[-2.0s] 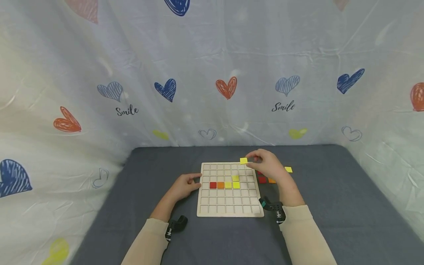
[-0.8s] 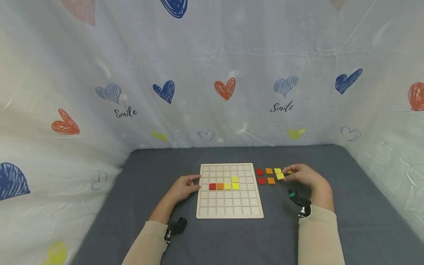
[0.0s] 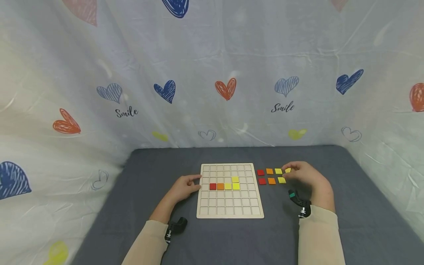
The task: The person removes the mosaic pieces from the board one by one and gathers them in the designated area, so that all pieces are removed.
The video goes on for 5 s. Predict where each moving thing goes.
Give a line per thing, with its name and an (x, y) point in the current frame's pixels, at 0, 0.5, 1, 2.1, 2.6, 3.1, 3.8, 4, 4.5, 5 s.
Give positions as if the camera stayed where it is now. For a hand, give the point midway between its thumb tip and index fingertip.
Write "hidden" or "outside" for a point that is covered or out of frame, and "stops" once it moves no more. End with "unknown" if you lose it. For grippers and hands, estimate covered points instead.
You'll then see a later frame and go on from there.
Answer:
bright yellow square tile: (235, 180) (235, 180) (235, 180) (235, 175) (249, 163) (271, 162) (290, 177) stops
right hand: (281, 173) (265, 163) (240, 172) (235, 174) (250, 163) (272, 162) (293, 177) (294, 180) (286, 169) (258, 163)

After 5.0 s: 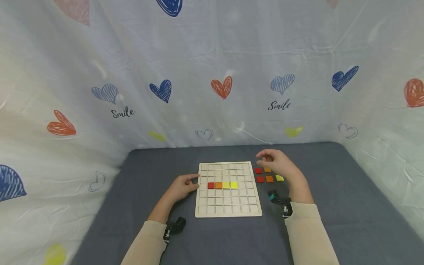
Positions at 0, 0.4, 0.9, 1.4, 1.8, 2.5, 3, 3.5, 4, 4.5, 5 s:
red square tile: (211, 185) (211, 185) (211, 185) (210, 185) (210, 182) (234, 160) (252, 164) (261, 183) (262, 187) stops
right hand: (256, 161) (231, 168) (212, 185) (211, 186) (211, 182) (235, 162) (253, 165) (263, 184) (264, 185) (254, 170) (236, 170)

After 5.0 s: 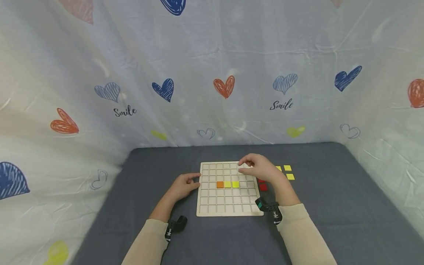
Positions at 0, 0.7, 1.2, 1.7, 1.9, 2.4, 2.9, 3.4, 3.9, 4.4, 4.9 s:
orange square tile: (220, 185) (220, 185) (219, 183) (225, 171) (231, 166) (252, 156) (269, 159) (273, 181) (274, 187) stops
right hand: (237, 169) (221, 186) (219, 183) (226, 172) (232, 167) (254, 157) (270, 160) (275, 181) (276, 185) (268, 169) (244, 166)

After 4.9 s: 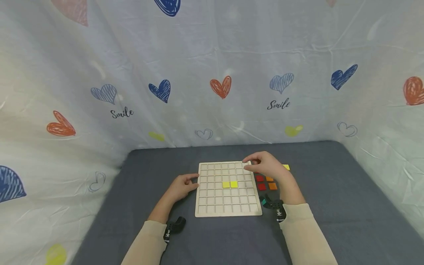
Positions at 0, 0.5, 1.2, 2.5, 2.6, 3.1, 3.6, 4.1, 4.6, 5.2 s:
pale yellow square tile: (226, 185) (226, 185) (226, 185) (243, 170) (249, 170) (273, 174) (282, 186) stops
right hand: (243, 166) (227, 185) (227, 186) (245, 171) (251, 170) (275, 174) (284, 187) (282, 181) (259, 168) (236, 182)

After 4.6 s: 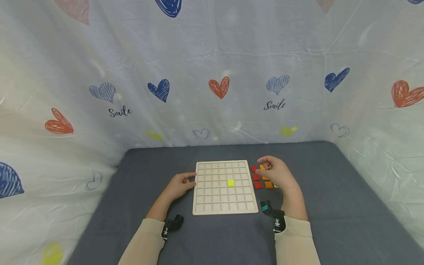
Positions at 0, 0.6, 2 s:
bright yellow square tile: (231, 183) (231, 183) (252, 170)
right hand: (256, 167) (233, 180) (251, 171)

